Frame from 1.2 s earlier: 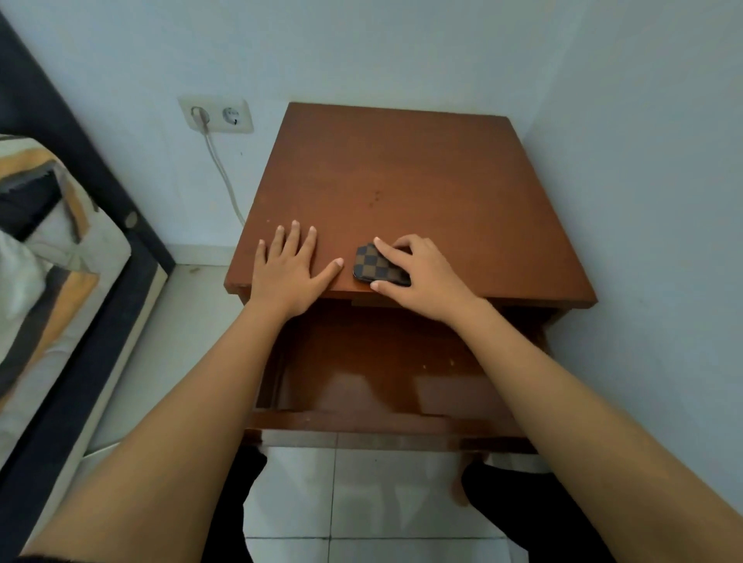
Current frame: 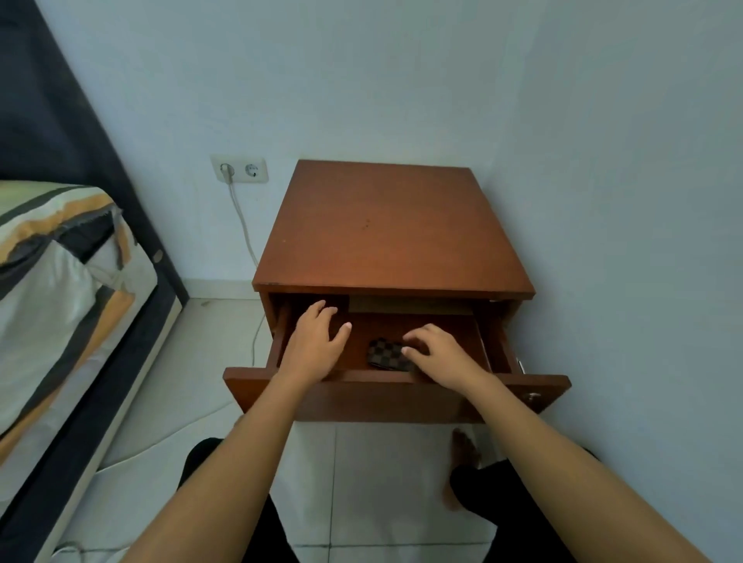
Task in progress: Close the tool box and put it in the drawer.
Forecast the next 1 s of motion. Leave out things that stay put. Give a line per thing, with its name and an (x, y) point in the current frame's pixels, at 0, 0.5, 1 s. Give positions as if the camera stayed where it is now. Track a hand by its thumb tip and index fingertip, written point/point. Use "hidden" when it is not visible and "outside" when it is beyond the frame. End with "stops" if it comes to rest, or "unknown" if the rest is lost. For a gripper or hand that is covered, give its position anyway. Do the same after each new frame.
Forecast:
wooden nightstand drawer: (395, 392) (396, 394) (393, 341)
left hand: (348, 320)/(336, 303) (353, 380)/(356, 366) (354, 326)/(351, 309)
right hand: (403, 347)/(403, 335) (416, 382)/(411, 367) (414, 327)/(411, 312)

